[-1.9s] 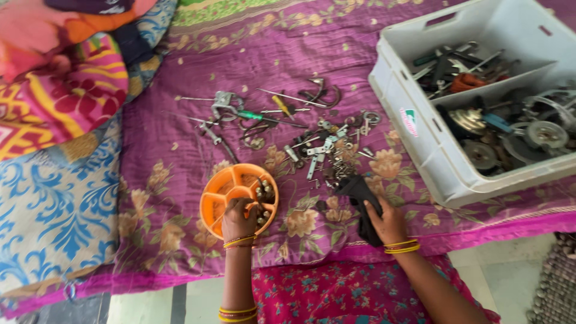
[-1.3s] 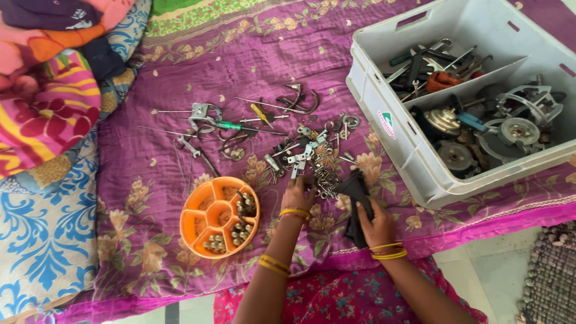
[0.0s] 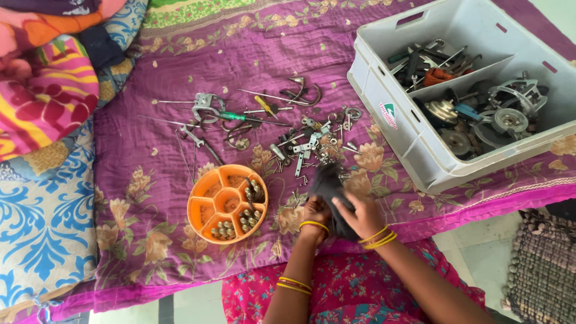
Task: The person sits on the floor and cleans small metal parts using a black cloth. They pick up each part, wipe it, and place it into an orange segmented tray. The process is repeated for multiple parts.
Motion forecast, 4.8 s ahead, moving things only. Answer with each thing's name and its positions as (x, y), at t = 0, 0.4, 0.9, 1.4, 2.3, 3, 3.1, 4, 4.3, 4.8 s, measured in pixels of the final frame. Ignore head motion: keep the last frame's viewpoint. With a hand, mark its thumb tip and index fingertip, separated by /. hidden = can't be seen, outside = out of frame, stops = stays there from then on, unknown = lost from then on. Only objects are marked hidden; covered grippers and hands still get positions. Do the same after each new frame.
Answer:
black cloth: (331, 196) (361, 194) (364, 197) (362, 199) (361, 198) (364, 195) (365, 196) (353, 205) stops
dark round metal washer: hidden hidden (217, 198) hidden hidden (232, 205) stops
left hand: (336, 209)/(329, 191) (316, 200)/(311, 198) (235, 195)/(226, 189) (235, 199)/(232, 195) (237, 191)/(234, 187) (317, 191)/(324, 182) (319, 190)/(324, 184) (350, 208)/(349, 204) (346, 211)/(344, 206) (304, 195)/(299, 189)
right hand: (340, 199)/(343, 190) (366, 195)/(374, 191) (367, 199)/(373, 193) (365, 201)/(371, 195) (365, 199)/(370, 194) (368, 197)/(374, 191) (368, 198)/(373, 191) (361, 209)/(363, 198) (360, 205)/(363, 199) (362, 203)/(366, 193)

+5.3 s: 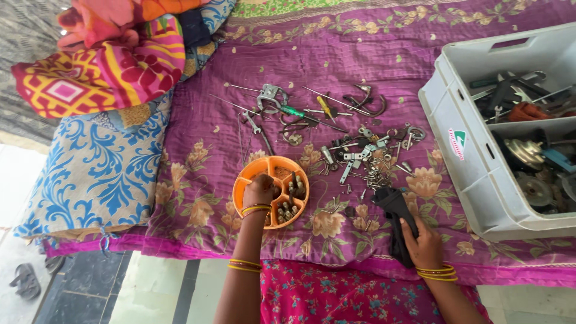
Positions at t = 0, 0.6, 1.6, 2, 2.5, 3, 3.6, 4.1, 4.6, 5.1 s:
black cloth: (397, 218) (397, 218) (423, 213) (413, 213) (382, 218) (394, 215) (387, 220) (387, 219) (389, 217) (385, 219)
left hand: (273, 186)/(270, 180) (272, 190)/(274, 185) (373, 206)/(375, 195) (378, 206)/(376, 194) (377, 222)/(378, 216) (379, 220)/(382, 215) (383, 227)/(378, 213) (383, 225)/(376, 215) (384, 225)/(376, 213) (384, 225)/(379, 212)
right hand: (403, 221)/(410, 212) (402, 221)/(410, 213) (431, 218)/(430, 216) (420, 217)/(421, 219) (388, 232)/(390, 216) (398, 218)/(404, 215) (394, 229)/(395, 215) (396, 223)/(400, 215) (397, 223)/(401, 214) (395, 227)/(395, 216)

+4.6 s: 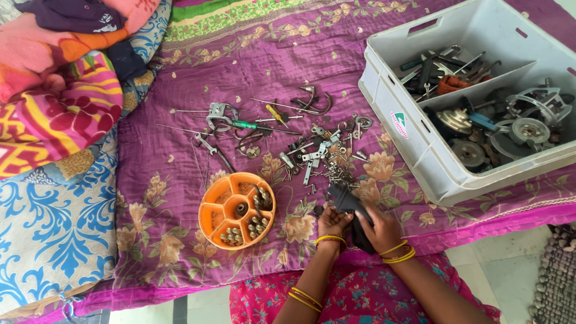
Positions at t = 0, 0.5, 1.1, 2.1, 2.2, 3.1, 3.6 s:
left hand: (350, 217)/(341, 208) (349, 218)/(343, 206) (337, 208)/(336, 207) (332, 209)/(327, 201) (333, 209)/(327, 200) (319, 198)/(312, 191) (232, 207)/(235, 201)
right hand: (358, 214)/(360, 205) (356, 218)/(355, 208) (358, 212)/(363, 207) (353, 221)/(348, 203) (353, 222)/(347, 205) (351, 220)/(347, 205) (353, 219)/(353, 206)

